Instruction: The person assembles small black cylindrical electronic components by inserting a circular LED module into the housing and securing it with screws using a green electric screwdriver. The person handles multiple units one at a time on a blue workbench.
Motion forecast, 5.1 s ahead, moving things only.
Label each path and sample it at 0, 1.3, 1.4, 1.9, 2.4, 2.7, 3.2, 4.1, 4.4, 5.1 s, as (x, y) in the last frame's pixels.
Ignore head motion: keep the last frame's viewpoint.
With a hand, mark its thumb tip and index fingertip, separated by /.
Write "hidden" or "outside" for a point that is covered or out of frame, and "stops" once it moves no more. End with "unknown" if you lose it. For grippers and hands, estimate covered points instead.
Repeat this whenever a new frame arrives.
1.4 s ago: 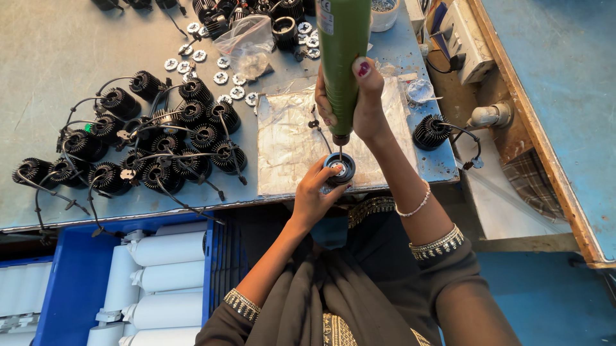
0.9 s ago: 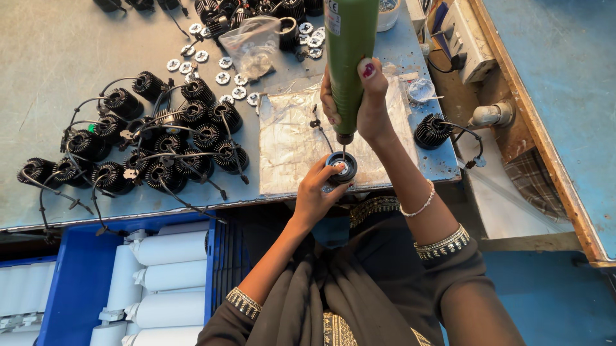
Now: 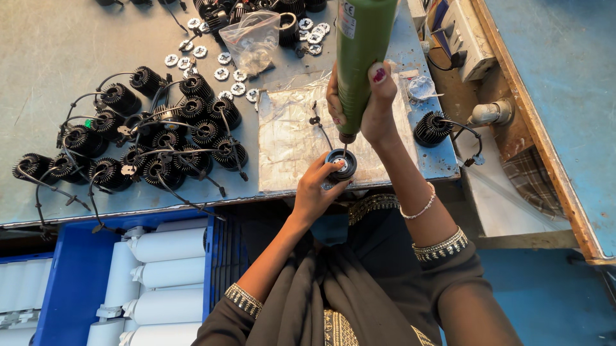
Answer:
green electric screwdriver: (362, 54) (371, 57) (369, 57) (365, 56) (355, 59) (354, 58) (391, 49) (414, 41) stops
right hand: (383, 68)/(335, 84) (396, 59)/(346, 75) (395, 56)/(344, 74) (395, 59)/(343, 75) (380, 64)/(335, 84) (379, 59)/(333, 77) (443, 20)/(379, 38) (338, 163)/(338, 157) (340, 166)/(342, 160) (340, 168)/(343, 162)

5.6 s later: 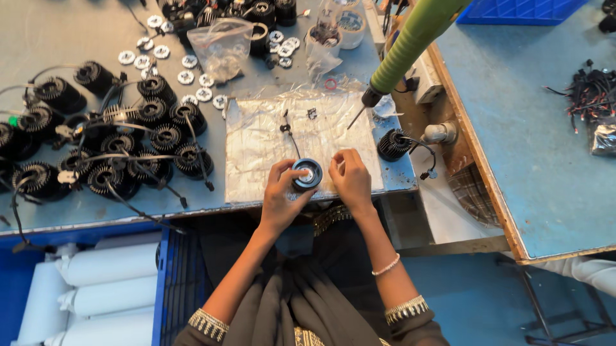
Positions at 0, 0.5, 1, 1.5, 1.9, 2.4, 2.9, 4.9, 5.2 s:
black cylindrical housing with LED module and cable: (306, 175) (307, 178) (308, 178) (313, 180) (313, 181) (314, 182) (312, 181) (315, 184) (311, 182)
left hand: (315, 190)/(305, 172) (313, 196)/(296, 164) (312, 196)/(297, 165) (304, 185)/(305, 165) (305, 182)/(305, 163) (306, 183)/(306, 163) (304, 183)/(305, 164) (309, 179)/(314, 169) (307, 189)/(313, 170)
right hand: (330, 161)/(335, 158) (329, 129)/(331, 126) (319, 169)/(308, 161) (321, 179)/(312, 162) (320, 180)/(314, 162) (323, 182)/(318, 165) (324, 174)/(316, 165) (325, 171)/(322, 172) (322, 174)/(314, 167)

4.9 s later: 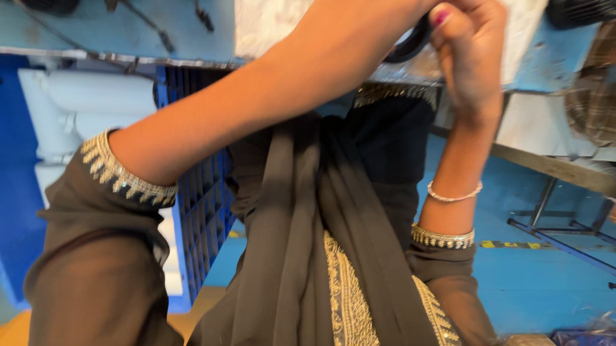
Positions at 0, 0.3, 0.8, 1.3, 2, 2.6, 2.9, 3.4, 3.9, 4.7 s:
black cylindrical housing with LED module and cable: (404, 37) (398, 29) (403, 26) (389, 55) (396, 36) (394, 28) (390, 20) (387, 22) (388, 24) (392, 31)
left hand: (402, 22)/(425, 4) (389, 47)/(423, 5) (390, 49)/(417, 4) (382, 58)/(393, 21) (391, 52)/(389, 17) (391, 47)/(384, 9) (387, 38)/(380, 0) (382, 40)/outside (380, 36)/outside (385, 32)/outside
right hand: (435, 11)/(423, 7) (424, 13)/outside (425, 2)/outside (401, 12)/(393, 16) outside outside outside outside (417, 33)/(426, 19) (413, 49)/(415, 37)

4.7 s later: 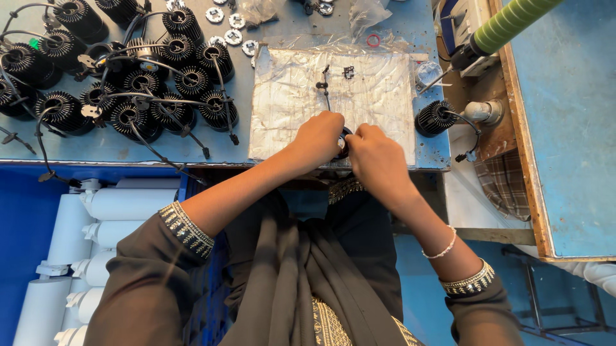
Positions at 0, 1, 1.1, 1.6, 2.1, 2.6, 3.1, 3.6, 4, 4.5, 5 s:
green electric screwdriver: (508, 23) (525, 48) (512, 59) (491, 56) (475, 52) (467, 52) (458, 42) (441, 46) (442, 52) (473, 38) (567, 37)
left hand: (339, 148)/(335, 132) (335, 149)/(333, 132) (335, 147)/(334, 131) (336, 149)/(334, 133) (336, 149)/(334, 133) (337, 148)/(336, 132) (337, 149)/(335, 133) (338, 150)/(335, 132) (339, 150)/(336, 131) (336, 147)/(333, 133) (347, 79)/(346, 77)
right hand: (349, 146)/(349, 141) (612, 84)/(484, 67) (578, 101)/(464, 72) (516, 102)/(432, 73) (504, 94)/(422, 69) (493, 94)/(413, 71) (487, 80)/(405, 64) (478, 77)/(394, 65) (470, 91)/(394, 69) (526, 61)/(429, 44) (606, 77)/(485, 69)

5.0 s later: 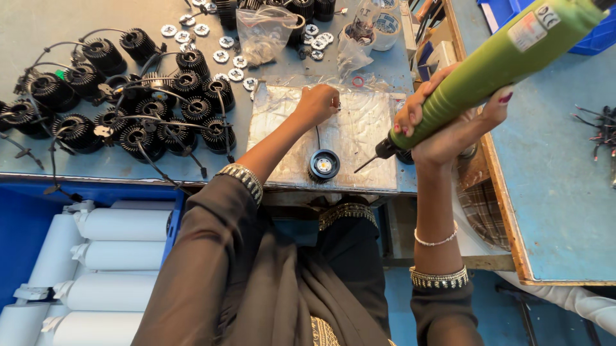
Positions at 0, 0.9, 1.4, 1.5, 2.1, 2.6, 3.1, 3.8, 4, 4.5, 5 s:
green electric screwdriver: (486, 71) (486, 78) (465, 76) (464, 77) (427, 69) (435, 72) (434, 72) (441, 71) (440, 82) (463, 78) (472, 80)
left hand: (334, 111)/(333, 109) (338, 143)/(335, 136) (335, 172)/(337, 146) (335, 171)/(337, 145) (309, 156)/(323, 125) (308, 161)/(321, 138) (322, 178)/(309, 153) (309, 163)/(315, 158) (313, 157)/(315, 156) (329, 160)/(325, 155) (335, 170)/(331, 151)
right hand: (519, 100)/(436, 97) (550, 110)/(450, 98) (528, 112)/(423, 99) (526, 113)/(422, 100) (446, 102)/(383, 82) (449, 105)/(388, 86) (452, 108)/(390, 86) (468, 103)/(402, 83) (455, 106)/(399, 88) (496, 102)/(420, 89) (513, 100)/(428, 89)

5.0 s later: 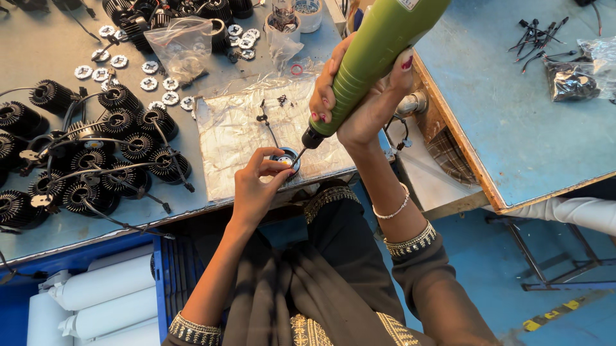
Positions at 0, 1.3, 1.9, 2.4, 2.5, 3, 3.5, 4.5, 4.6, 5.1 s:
green electric screwdriver: (373, 52) (352, 65) (352, 65) (342, 63) (339, 62) (316, 62) (302, 67) (291, 70) (297, 70) (337, 62)
left hand: (291, 172)/(281, 155) (255, 172)/(266, 142) (264, 172)/(269, 141) (297, 190)/(279, 166) (300, 189)/(283, 166) (301, 183)/(285, 166) stops
right hand: (415, 62)/(339, 72) (378, 94)/(309, 90) (377, 94)/(311, 90) (369, 98)/(304, 85) (367, 96)/(303, 87) (346, 77)/(291, 86) (328, 74)/(281, 85) (316, 73)/(270, 90) (319, 74)/(273, 85) (366, 76)/(316, 80)

